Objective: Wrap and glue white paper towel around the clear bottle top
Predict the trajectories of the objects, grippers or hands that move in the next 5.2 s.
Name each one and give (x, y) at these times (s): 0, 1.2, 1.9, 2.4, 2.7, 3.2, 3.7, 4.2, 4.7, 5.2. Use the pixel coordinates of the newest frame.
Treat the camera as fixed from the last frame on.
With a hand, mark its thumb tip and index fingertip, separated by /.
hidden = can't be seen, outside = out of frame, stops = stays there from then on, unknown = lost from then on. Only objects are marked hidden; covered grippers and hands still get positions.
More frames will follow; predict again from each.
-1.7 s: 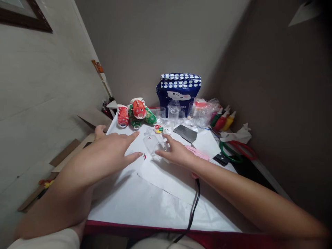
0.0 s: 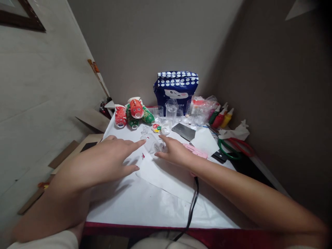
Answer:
clear plastic bottle with paper-wrapped neck: (154, 143) (156, 171) (159, 176) (156, 184) (155, 179) (156, 177) (156, 177) (157, 175) (156, 179) (153, 182)
small red-handled scissors: hidden hidden (212, 162) (212, 162) (214, 166) (217, 168) (225, 168) (225, 171) (208, 169) (202, 161)
left hand: (138, 165)/(146, 141) (174, 170)/(175, 155) (172, 180)/(173, 168) (178, 173)/(178, 168) (175, 164)/(175, 160) (173, 163)/(178, 158) (174, 167)/(177, 162) (175, 158)/(172, 156) (180, 164)/(175, 161) (179, 162)/(173, 166)
right hand: (157, 154)/(158, 135) (187, 145)/(182, 144) (202, 166)/(186, 164) (217, 151)/(214, 148) (219, 167)/(220, 172) (226, 170)/(222, 170) (228, 170)/(225, 169) (231, 174)/(235, 181) (211, 171)/(217, 177) (210, 163)/(213, 169)

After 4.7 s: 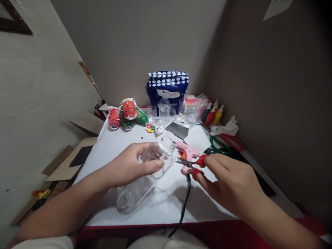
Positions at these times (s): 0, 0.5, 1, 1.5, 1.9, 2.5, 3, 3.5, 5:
clear plastic bottle with paper-wrapped neck: (143, 178) (140, 181) (140, 178) (140, 177) (140, 178) (139, 178) (137, 176) (138, 170) (159, 165)
small red-handled scissors: (194, 165) (189, 158) (187, 157) (186, 157) (186, 157) (184, 158) (189, 169) (211, 167) hidden
left hand: (166, 162)/(163, 160) (165, 160)/(161, 165) (165, 160)/(162, 162) (166, 157)/(160, 161) (165, 159)/(160, 161) (165, 159)/(161, 161) (161, 156)/(157, 158) (156, 150)/(154, 148) (169, 179)/(170, 148)
right hand: (198, 167)/(204, 172) (197, 159)/(201, 165) (195, 160)/(199, 164) (194, 159)/(196, 162) (194, 159)/(197, 162) (193, 161)/(194, 162) (193, 165)/(198, 173) (223, 166)/(225, 173) (178, 166)/(178, 169)

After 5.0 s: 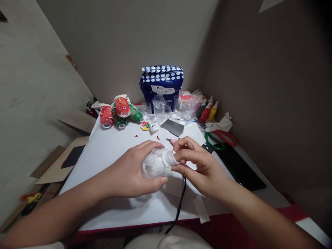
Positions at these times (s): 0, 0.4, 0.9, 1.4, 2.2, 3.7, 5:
clear plastic bottle with paper-wrapped neck: (153, 165) (150, 173) (150, 171) (149, 153) (139, 138) (143, 137) (147, 137)
pink hot glue gun: (176, 145) (176, 145) (176, 145) (182, 151) (184, 139) (183, 155) (181, 154)
left hand: (164, 179)/(165, 147) (164, 187)/(167, 162) (162, 185)/(165, 158) (160, 161)/(155, 139) (150, 143)/(143, 126) (154, 142)/(151, 126) (149, 139)/(153, 128)
right hand: (173, 165)/(173, 168) (170, 174)/(168, 179) (173, 172)/(168, 170) (190, 148)/(194, 151) (181, 147)/(185, 144) (177, 164)/(178, 165) (176, 162)/(182, 167)

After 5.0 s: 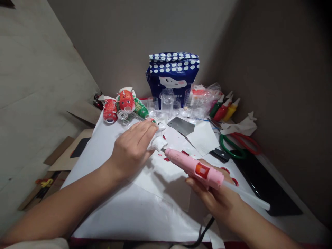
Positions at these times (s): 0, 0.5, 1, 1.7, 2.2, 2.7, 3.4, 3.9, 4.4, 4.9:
clear plastic bottle with paper-wrapped neck: (151, 140) (150, 141) (142, 138) (142, 143) (152, 160) (154, 164) (157, 168) (159, 174) (162, 176) (157, 174)
pink hot glue gun: (195, 169) (197, 168) (210, 164) (185, 162) (185, 158) stops
left hand: (153, 142)/(159, 130) (156, 144)/(160, 129) (154, 142)/(152, 124) (158, 152)/(149, 127) (168, 170)/(166, 148) (171, 174)/(169, 151) (168, 173)/(168, 154) (172, 184)/(169, 161) (167, 186)/(170, 169) (166, 183)/(165, 161)
right hand: (187, 176)/(194, 184) (188, 174)/(198, 184) (195, 169)/(193, 164) (187, 158)/(197, 174) (181, 187)/(170, 175) (183, 191)/(172, 179) (181, 190)/(169, 180) (181, 189)/(169, 184) (174, 188)/(168, 192) (190, 187)/(188, 195)

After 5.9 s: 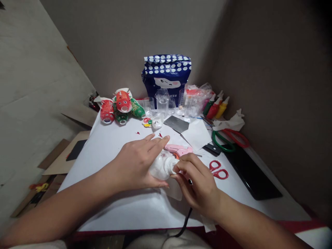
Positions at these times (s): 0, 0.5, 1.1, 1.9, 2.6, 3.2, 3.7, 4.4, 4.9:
clear plastic bottle with paper-wrapped neck: (159, 165) (158, 158) (143, 146) (136, 142) (138, 140) (145, 141) (148, 142) stops
pink hot glue gun: (180, 151) (180, 151) (179, 153) (183, 143) (215, 147) (199, 163) (193, 162) stops
left hand: (168, 185)/(170, 141) (163, 162)/(161, 148) (157, 152)/(150, 129) (150, 147)/(138, 123) (151, 145)/(140, 125) (148, 144)/(145, 129) (147, 146)/(145, 133) stops
right hand: (177, 173)/(174, 173) (175, 172)/(168, 164) (180, 159)/(187, 161) (183, 154)/(188, 146) (206, 158)/(193, 153) (190, 170)/(187, 171) (190, 171)/(192, 176) stops

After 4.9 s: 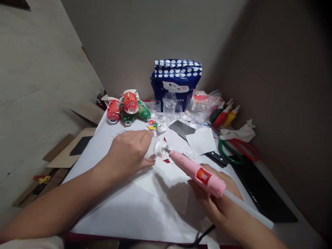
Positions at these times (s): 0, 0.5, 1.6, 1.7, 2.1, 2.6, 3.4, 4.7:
clear plastic bottle with paper-wrapped neck: (154, 147) (152, 147) (152, 147) (152, 147) (151, 147) (152, 147) (149, 148) (162, 180)
pink hot glue gun: (198, 174) (199, 174) (198, 175) (198, 175) (198, 174) (199, 175) (190, 160) (193, 160)
left hand: (154, 153)/(151, 140) (152, 151)/(151, 139) (152, 153)/(150, 138) (153, 153)/(151, 138) (152, 153)/(150, 139) (153, 153)/(151, 138) (152, 154)/(148, 136) (163, 190)/(168, 168)
right hand: (197, 184)/(198, 190) (197, 182)/(199, 189) (196, 183)/(199, 192) (197, 183)/(199, 191) (197, 182)/(198, 191) (197, 182)/(199, 191) (187, 158)/(193, 179) (186, 189)/(184, 191)

